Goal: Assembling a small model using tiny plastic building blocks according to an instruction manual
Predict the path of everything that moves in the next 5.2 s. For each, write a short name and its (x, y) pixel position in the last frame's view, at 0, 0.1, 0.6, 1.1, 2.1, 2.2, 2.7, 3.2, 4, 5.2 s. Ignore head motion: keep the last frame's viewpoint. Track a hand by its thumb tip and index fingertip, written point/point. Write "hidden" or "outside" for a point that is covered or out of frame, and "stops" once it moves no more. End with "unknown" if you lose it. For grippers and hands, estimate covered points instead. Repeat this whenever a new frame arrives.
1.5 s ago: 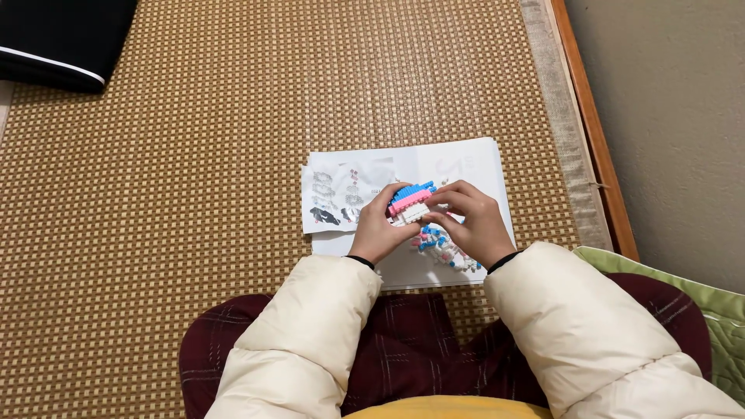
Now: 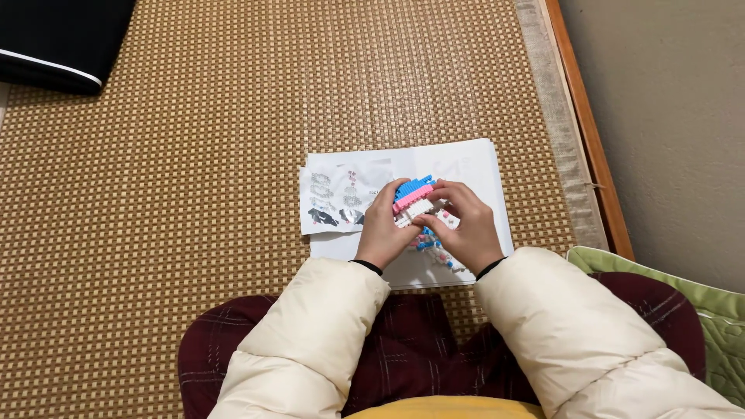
blue, pink and white block model: (414, 199) (415, 199) (413, 196) (415, 207) (427, 217) (428, 221) (424, 223) (426, 222) (428, 220) (429, 235)
left hand: (417, 225)/(408, 180) (418, 223)/(408, 180) (428, 222)/(407, 174) (407, 197)/(410, 196) (434, 239)/(427, 194) (429, 241)/(428, 203) (436, 245)/(435, 225) (424, 236)/(434, 214) (428, 232)/(425, 210) (423, 226)/(420, 203)
right hand: (416, 216)/(429, 199) (416, 216)/(429, 200) (434, 197)/(454, 175) (423, 211)/(432, 218) (432, 225)/(438, 188) (436, 231)/(432, 216) (437, 240)/(444, 238) (432, 233)/(438, 224) (439, 232)/(440, 224) (438, 218)/(436, 218)

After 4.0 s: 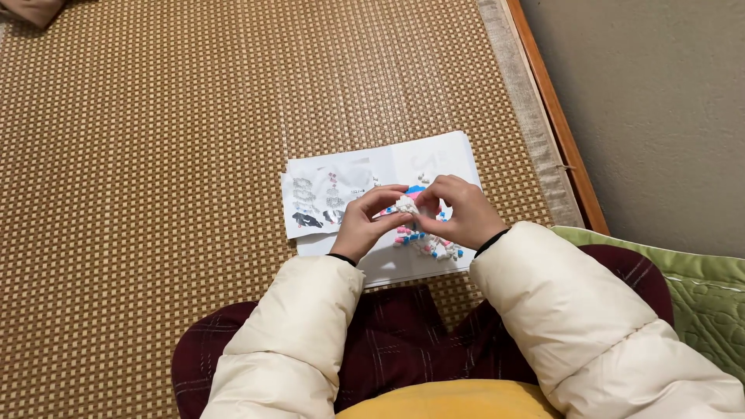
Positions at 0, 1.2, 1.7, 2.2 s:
blue, pink and white block model: (409, 206) (411, 221) (416, 229) (416, 213)
left hand: (409, 217)/(405, 197) (404, 212)/(401, 191) (406, 206)/(404, 203) (398, 198)/(387, 195)
right hand: (419, 216)/(420, 208) (419, 204)/(417, 205) (421, 201)/(414, 200) (410, 229)/(412, 189)

